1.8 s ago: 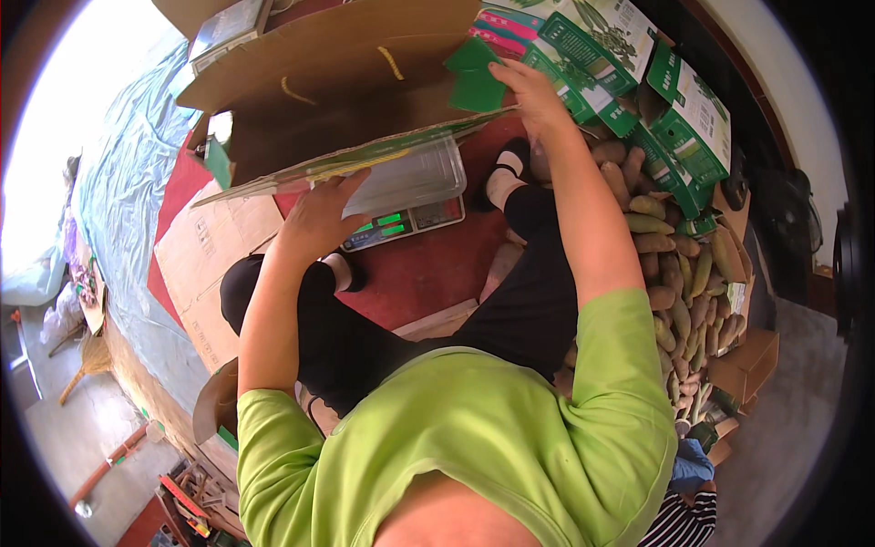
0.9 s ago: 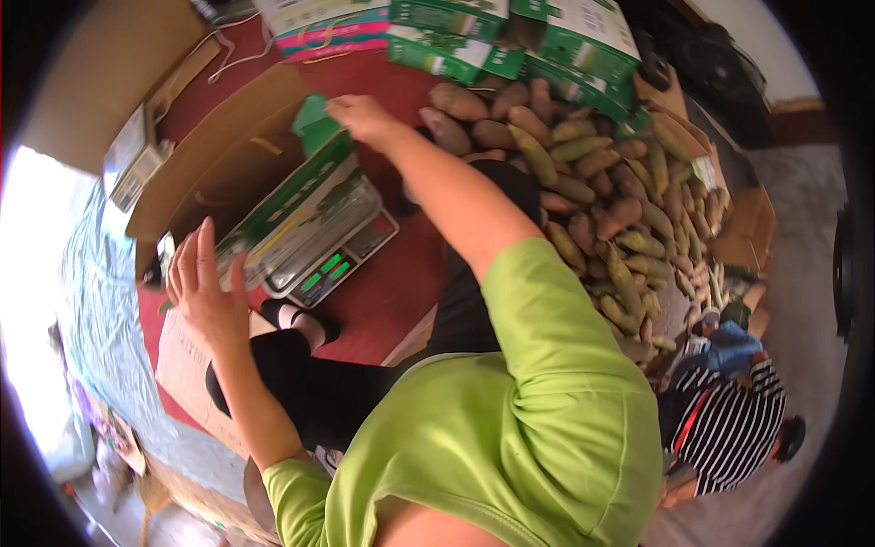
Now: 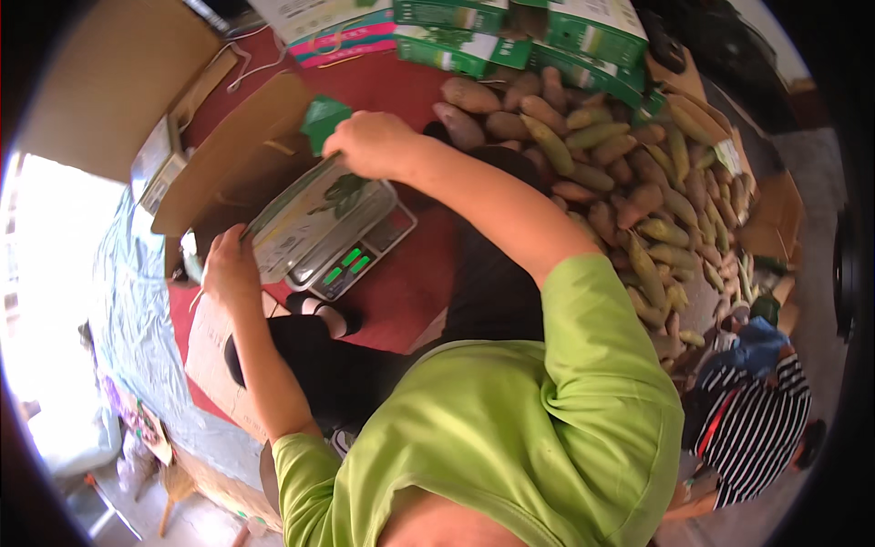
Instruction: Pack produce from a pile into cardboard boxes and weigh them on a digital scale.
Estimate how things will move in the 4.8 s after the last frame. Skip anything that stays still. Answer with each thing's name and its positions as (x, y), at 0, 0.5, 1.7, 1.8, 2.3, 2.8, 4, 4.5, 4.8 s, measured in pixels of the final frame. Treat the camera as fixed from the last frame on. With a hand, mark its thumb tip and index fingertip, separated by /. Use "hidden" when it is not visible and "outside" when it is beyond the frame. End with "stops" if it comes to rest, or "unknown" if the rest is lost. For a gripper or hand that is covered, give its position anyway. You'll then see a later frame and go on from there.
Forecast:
green and white cardboard box with yellow handles: (260, 185) (274, 185) (277, 183) (275, 186) (262, 193) (251, 208) (247, 204) (269, 187) (274, 185)
green radish: (552, 210) (552, 210) (540, 296) (539, 295) (542, 290) (513, 148) (299, 176) hidden hidden
left hand: (246, 236)/(240, 228) (243, 245)/(241, 233) (249, 262)/(250, 238) (246, 267)/(246, 241) (258, 264)/(256, 242) (269, 255)/(264, 240) (262, 259)/(261, 242) (254, 255)/(258, 231) (249, 259)/(253, 232)
right hand: (342, 164)/(329, 155) (552, 187)/(549, 172) (545, 318)/(558, 304) (543, 320)/(556, 304) (545, 309)/(557, 291) (538, 187)/(542, 160) (306, 140)/(293, 131) (547, 261)/(549, 262) (581, 281)/(581, 281)

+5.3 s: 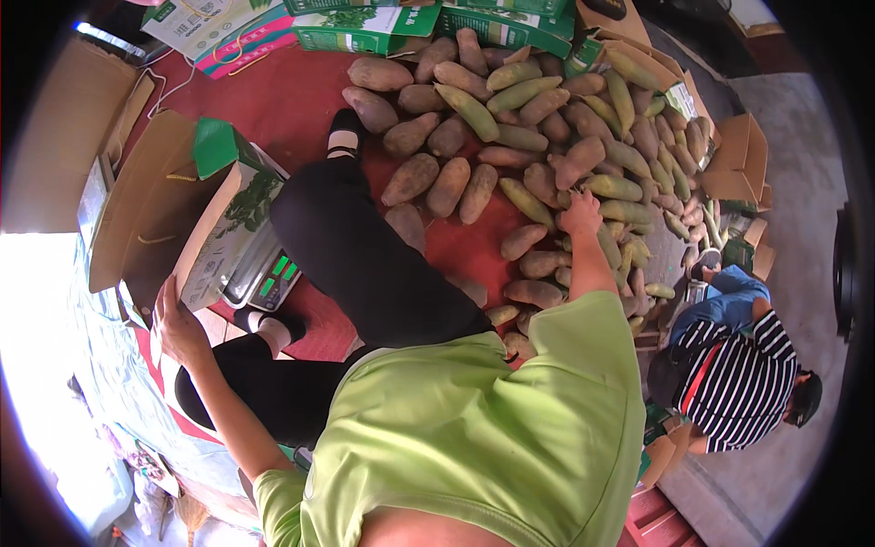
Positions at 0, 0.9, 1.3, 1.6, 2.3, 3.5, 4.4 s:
green and white cardboard box with yellow handles: (185, 222) (182, 222) (190, 214) (181, 213) (171, 238) (154, 252) (179, 223)
long green radish: (603, 237) (590, 238) (584, 237) (576, 237) (565, 215) (172, 211) hidden
right hand: (571, 212)/(573, 198) (548, 232)/(548, 222) (525, 241)/(529, 228) (520, 237)/(518, 227) (533, 187)/(529, 188) (91, 164)/(89, 172) (516, 208)/(515, 210)

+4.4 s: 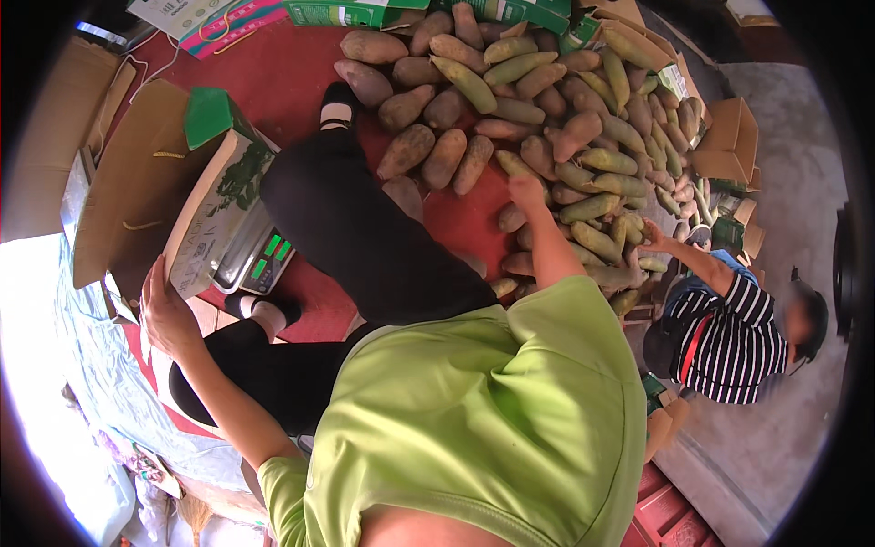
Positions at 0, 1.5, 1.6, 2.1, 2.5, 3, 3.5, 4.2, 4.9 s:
green and white cardboard box with yellow handles: (171, 198) (180, 182) (167, 193) (162, 208) (160, 220) (156, 226) (171, 203) (175, 194) (162, 213)
reddish-brown radish: (511, 216) (522, 204) (502, 201) (482, 163) (325, 40) (193, 188) (206, 179) stops
left hand: (164, 278)/(159, 252) (164, 290)/(161, 259) (167, 286)/(164, 255) (175, 283)/(169, 258) (184, 288)/(178, 265) (181, 287)/(178, 266) (167, 283)/(169, 260) (167, 285)/(165, 260) (177, 285)/(173, 260)
right hand: (515, 182)/(514, 184) (511, 195)/(507, 201) (498, 199)/(498, 204) (479, 169)/(489, 157) (313, 79)/(313, 21) (182, 162)/(150, 157) (443, 106)/(442, 96) (466, 173)/(471, 184) (486, 172)/(483, 180)

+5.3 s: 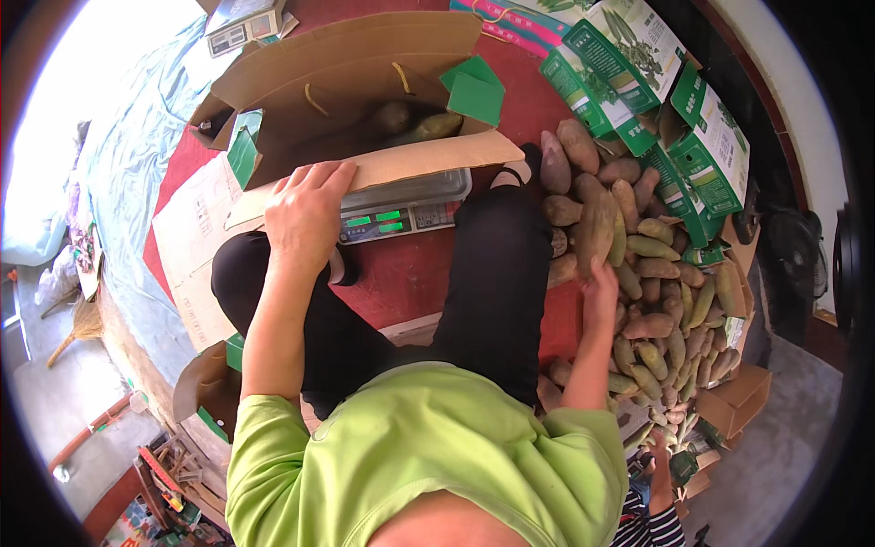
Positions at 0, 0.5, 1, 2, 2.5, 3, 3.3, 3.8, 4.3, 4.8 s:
green and white cardboard box with yellow handles: (366, 120) (364, 126) (380, 124) (385, 118) (372, 115) (359, 118) (351, 116) (349, 116) (373, 120) (397, 116)
slender brown radish: (595, 232) (419, 82) (338, 125) stops
plump brown radish: (562, 269) (562, 269) (562, 269) (555, 270) (556, 274) (596, 224) (570, 91) (350, 130) (361, 152) (361, 152)
right hand: (598, 258)/(593, 251) (462, 89)/(468, 98) (566, 122)/(556, 107) (549, 276)/(557, 285) (554, 267)/(556, 275) (604, 241)/(603, 226) (593, 123)/(587, 77) (353, 121)/(351, 91) (559, 120)/(555, 102) (513, 328)/(514, 322)

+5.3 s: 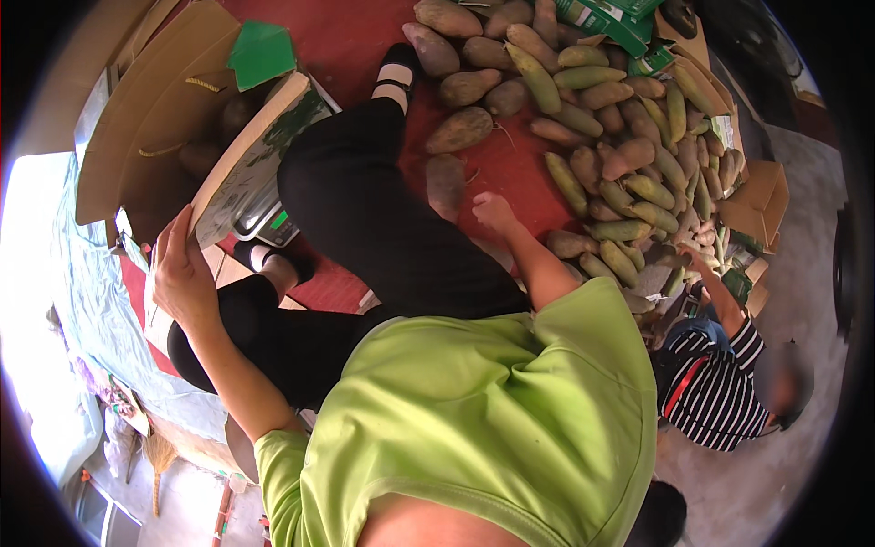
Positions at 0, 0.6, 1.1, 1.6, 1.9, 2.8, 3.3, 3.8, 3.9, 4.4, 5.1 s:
green and white cardboard box with yellow handles: (198, 137) (203, 145) (203, 150) (195, 149) (193, 149) (191, 154) (197, 154) (204, 156) (204, 157) (193, 154) (193, 154)
large dirt-covered brown radish: (459, 131) (457, 129) (460, 122) (472, 126) (480, 122) (173, 96) (230, 140) stops
left hand: (185, 232)/(187, 205) (194, 230)/(190, 210) (188, 229)/(174, 216) (218, 230)/(197, 223) (222, 233)/(203, 223) (222, 227)/(204, 221) (199, 227)/(185, 220) (180, 219)/(162, 207) (181, 217)/(163, 205) (179, 218)/(159, 212) (74, 296)/(80, 274)
right hand: (475, 211)/(476, 203) (460, 157)/(459, 140) (460, 135)/(450, 125) (474, 149)/(465, 123) (480, 151)/(498, 120) (193, 120)/(151, 73) (271, 12)/outside (492, 141)/(492, 132) (491, 155)/(491, 147) (468, 149)/(467, 143) (324, 6)/(321, 5)

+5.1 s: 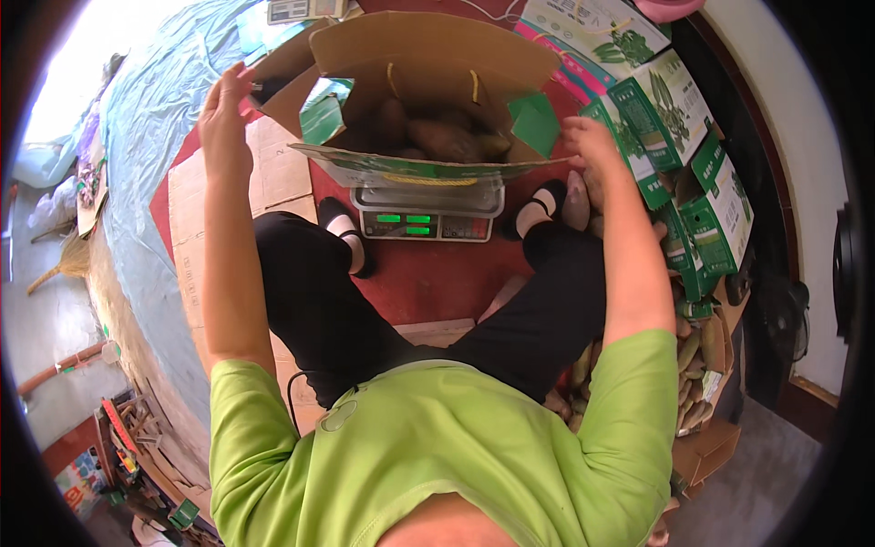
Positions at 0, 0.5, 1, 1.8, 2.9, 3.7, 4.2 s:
green and white cardboard box with yellow handles: (431, 116) (424, 119) (342, 116) (233, 293) (204, 291) hidden hidden
left hand: (232, 74)/(248, 69) (304, 97)/(317, 118) (216, 142)/(241, 144) (178, 347)/(194, 343) (307, 221)/(303, 213) (297, 222)/(298, 214) (249, 188)/(249, 179)
right hand: (569, 130)/(563, 123) (554, 137)/(542, 124) (488, 105)/(473, 84) (291, 232)/(278, 224) (417, 216)/(410, 195) (424, 214)/(425, 193) (574, 157)/(576, 136)

